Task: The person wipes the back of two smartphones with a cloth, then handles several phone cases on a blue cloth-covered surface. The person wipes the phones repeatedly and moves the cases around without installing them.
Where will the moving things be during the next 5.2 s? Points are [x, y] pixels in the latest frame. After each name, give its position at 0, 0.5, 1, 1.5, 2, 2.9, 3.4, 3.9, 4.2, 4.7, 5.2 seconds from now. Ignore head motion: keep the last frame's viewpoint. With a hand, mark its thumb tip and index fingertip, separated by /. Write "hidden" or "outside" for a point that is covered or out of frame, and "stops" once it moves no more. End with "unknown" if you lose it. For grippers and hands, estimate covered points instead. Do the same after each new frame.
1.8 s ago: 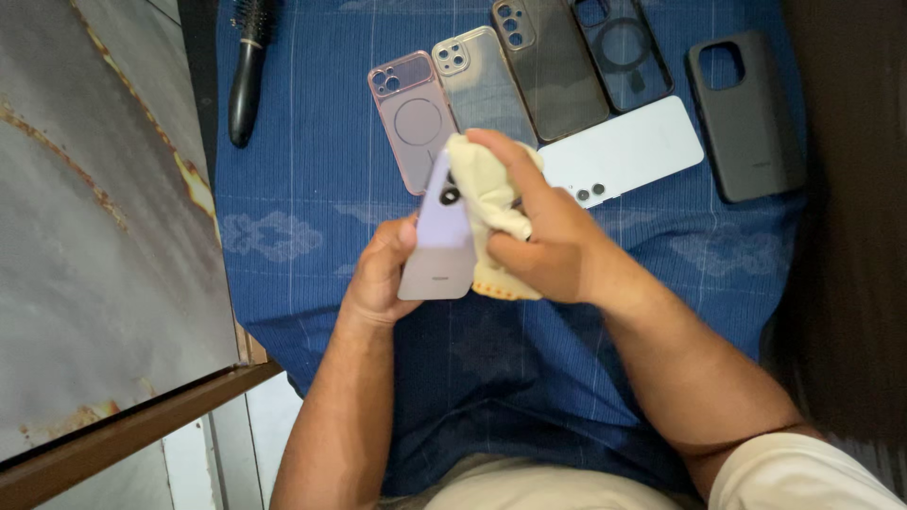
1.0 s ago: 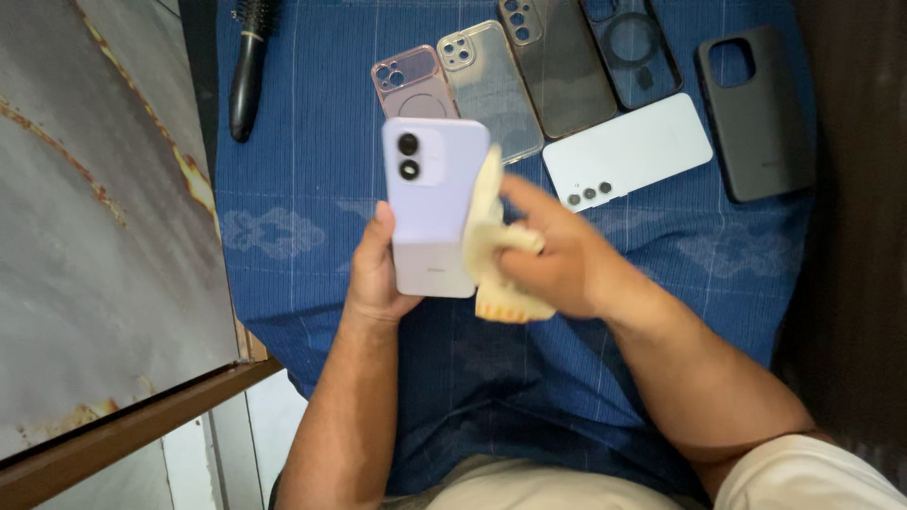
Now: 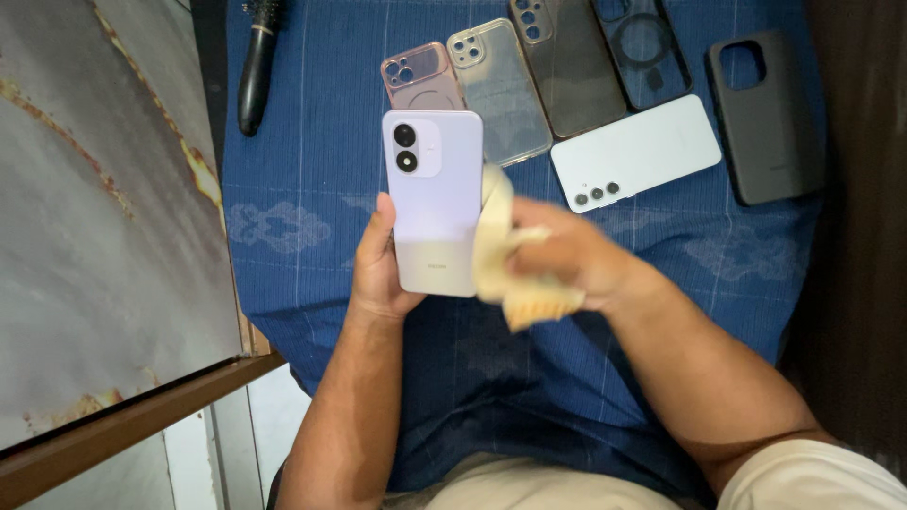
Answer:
lavender smartphone: [435, 203] [445, 203] [449, 201] [454, 194] [452, 193] [445, 193] [439, 189] [437, 194] [447, 201] [468, 208] [474, 212]
pale yellow cloth: [506, 255] [524, 230] [521, 210] [525, 200] [528, 202] [526, 250] [526, 249] [521, 233] [529, 254] [542, 192] [537, 235]
left hand: [378, 198]/[435, 183] [390, 198]/[443, 185] [394, 198]/[447, 187] [402, 191]/[447, 176] [398, 187]/[450, 178] [388, 187]/[445, 171] [383, 185]/[440, 164] [383, 190]/[438, 170] [393, 193]/[444, 185] [415, 195]/[458, 195] [435, 196]/[471, 192]
right hand: [517, 264]/[474, 222] [526, 241]/[493, 199] [532, 220]/[499, 182] [525, 213]/[491, 174] [522, 213]/[491, 180] [515, 254]/[486, 232] [502, 239]/[481, 231] [514, 228]/[480, 211] [512, 254]/[487, 232] [556, 192]/[506, 160] [544, 216]/[468, 172]

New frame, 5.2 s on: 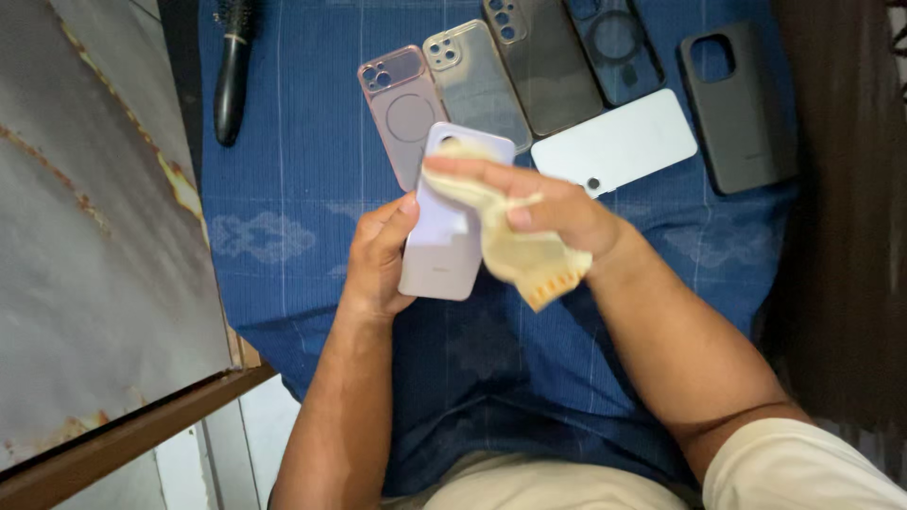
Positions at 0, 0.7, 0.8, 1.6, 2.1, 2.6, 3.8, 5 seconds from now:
lavender smartphone: [451, 214] [455, 237] [454, 233] [459, 229] [434, 223] [418, 212] [323, 162] [333, 160]
pale yellow cloth: [510, 234] [515, 161] [511, 148] [430, 145] [370, 193] [361, 223] [528, 322] [486, 282]
left hand: [410, 199]/[447, 194] [410, 208]/[449, 211] [406, 207]/[446, 213] [412, 207]/[432, 176] [387, 203]/[392, 148] [375, 205]/[393, 171] [283, 141]/[285, 137] [442, 231]/[436, 203]
right hand: [516, 215]/[440, 174] [535, 189]/[489, 151] [524, 220]/[482, 160] [495, 214]/[456, 171] [438, 278]/[421, 230] [425, 297]/[408, 242] [465, 315]/[474, 315] [449, 326]/[454, 262]

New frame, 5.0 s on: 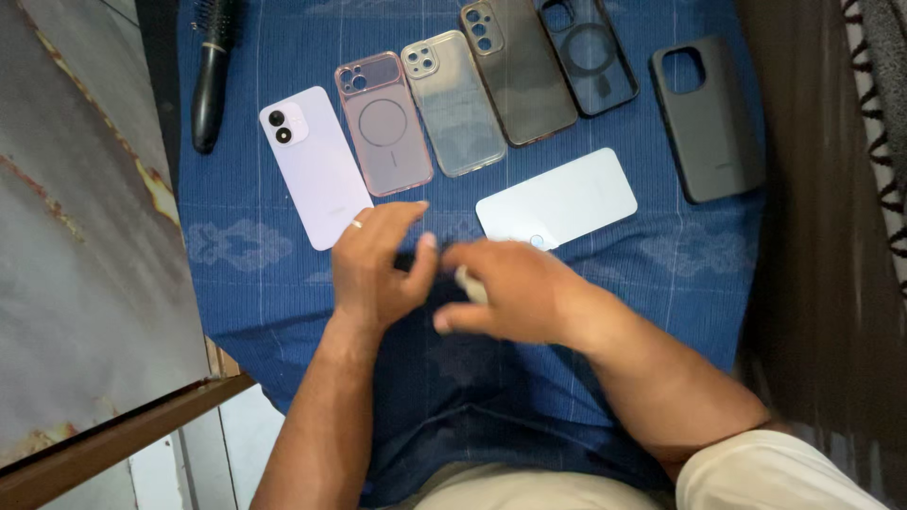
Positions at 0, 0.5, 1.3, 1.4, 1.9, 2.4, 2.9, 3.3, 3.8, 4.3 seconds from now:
pale yellow cloth: [472, 285] [595, 203] [481, 183] [525, 151] [509, 159] [456, 219] [477, 187] [540, 153] [537, 150] [519, 152]
white smartphone: [557, 203] [510, 207] [491, 210] stops
left hand: [427, 234]/[421, 207] [474, 279]/[448, 196] [469, 276]/[435, 171] [474, 277]/[436, 169] [474, 274]/[438, 172] [457, 252]/[441, 169] [465, 273]/[438, 172] [478, 275]/[442, 174] [480, 269]/[459, 199] [479, 270]/[455, 198]
right hand: [435, 330]/[440, 265] [547, 212]/[583, 181] [509, 240]/[468, 203] [532, 211]/[495, 164] [526, 213]/[496, 170] [458, 281]/[425, 260] [469, 242]/[443, 207] [537, 214]/[514, 167] [539, 214]/[513, 161] [519, 222]/[495, 167]

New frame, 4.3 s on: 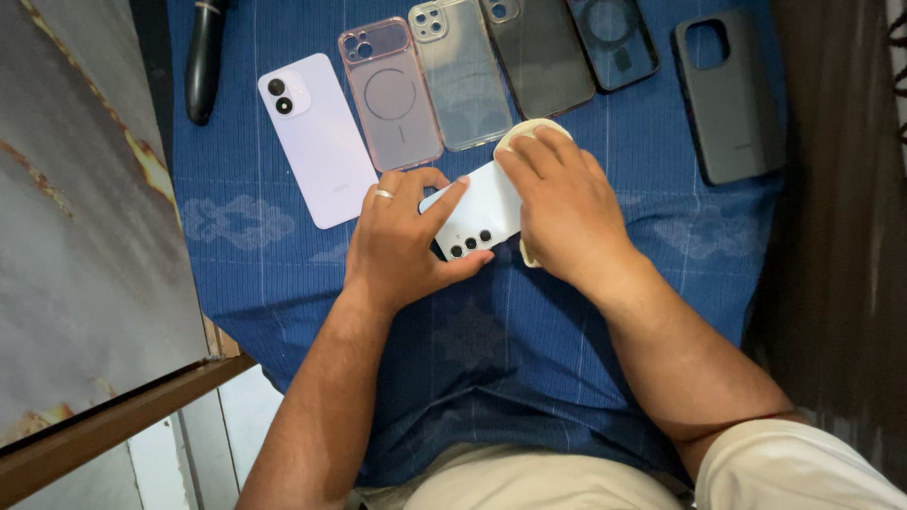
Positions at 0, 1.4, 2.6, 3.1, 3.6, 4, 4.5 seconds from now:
pale yellow cloth: [530, 135] [541, 250] [566, 201] [564, 201] [532, 206] [534, 231] [563, 250]
left hand: [484, 257]/[462, 182] [480, 275]/[451, 183] stops
right hand: [526, 208]/[504, 150] [494, 243]/[491, 164] [550, 155]/[554, 147] [549, 153]/[552, 149] [530, 163]/[538, 155] [526, 220]/[507, 201] [562, 225]/[532, 212]

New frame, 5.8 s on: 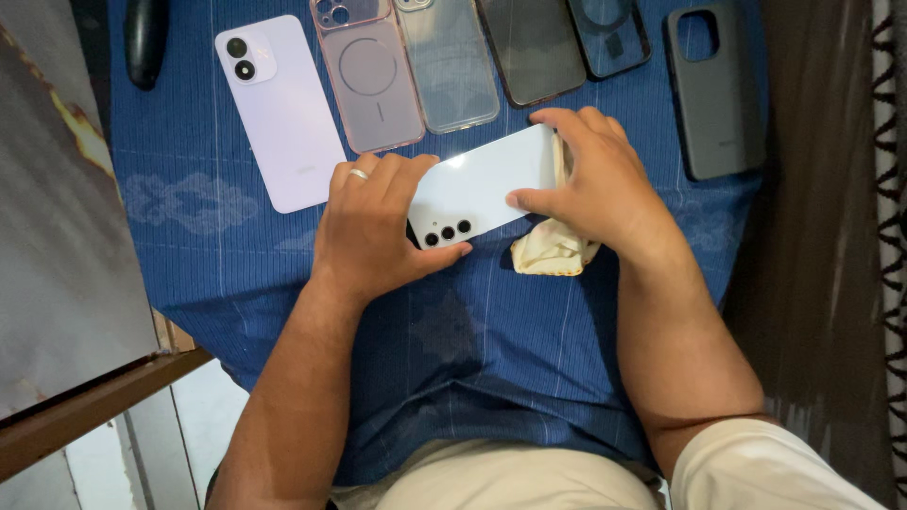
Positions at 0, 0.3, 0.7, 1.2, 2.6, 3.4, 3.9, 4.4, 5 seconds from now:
pale yellow cloth: [553, 244] [553, 245] [559, 226] [610, 165] [518, 202] [495, 222] [493, 221] [511, 214] [527, 214]
white smartphone: [488, 187] [488, 187] [484, 184] [486, 185] [487, 182] [486, 181] [486, 182] [502, 180] [505, 179]
left hand: [460, 250]/[434, 165] [460, 250]/[432, 164] [458, 246]/[430, 162] [457, 245]/[429, 162] [459, 245]/[429, 161] [462, 247]/[432, 163] [460, 250]/[429, 165] [483, 246]/[443, 159] [482, 255]/[448, 168]
right hand: [516, 204]/[539, 118] [515, 199]/[536, 119] [551, 195]/[570, 102] [606, 121]/[615, 100] [521, 234]/[505, 192] [504, 249]/[484, 207] [502, 252]/[482, 206] [522, 240]/[502, 201] [532, 237]/[514, 198]

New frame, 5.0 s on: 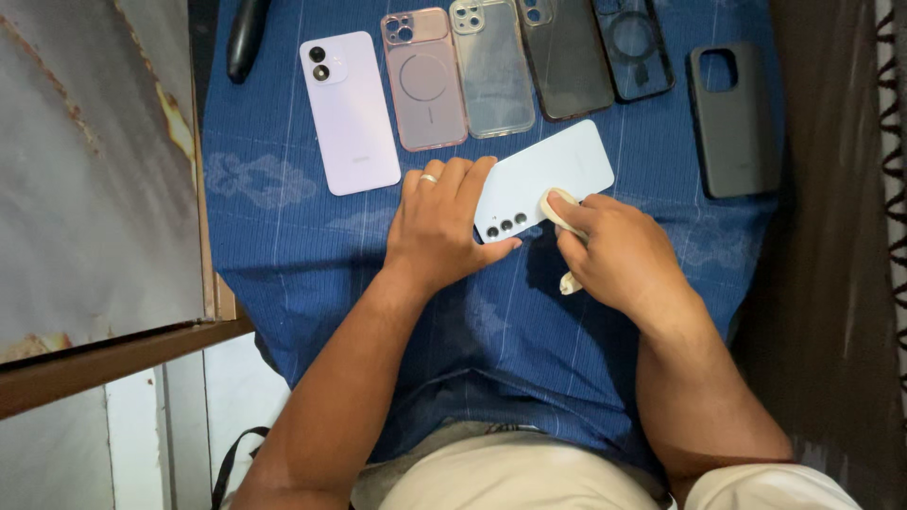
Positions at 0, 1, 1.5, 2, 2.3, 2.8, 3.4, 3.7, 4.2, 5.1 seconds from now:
pale yellow cloth: [558, 211] [557, 212] [551, 208] [544, 211] [553, 203] [555, 201] [596, 184] [584, 188] [551, 209] [557, 217]
white smartphone: [539, 181] [539, 189] [539, 189] [539, 189] [539, 189] [539, 189] [532, 188] [519, 191] stops
left hand: [513, 246]/[492, 159] [448, 229]/[434, 161] [445, 225]/[429, 169] [435, 195]/[412, 148] [456, 219]/[405, 123] [460, 206]/[446, 167] [454, 202]/[444, 167] [463, 216]/[451, 170] [475, 253]/[467, 159] [472, 246]/[469, 150]
right hand: [562, 233]/[547, 196] [564, 236]/[551, 195] [555, 234]/[545, 191] [552, 236]/[537, 192] [563, 226]/[546, 185] [563, 223]/[546, 181] [556, 226]/[586, 155] [547, 229]/[578, 164] [535, 232]/[540, 185] [555, 237]/[546, 198]

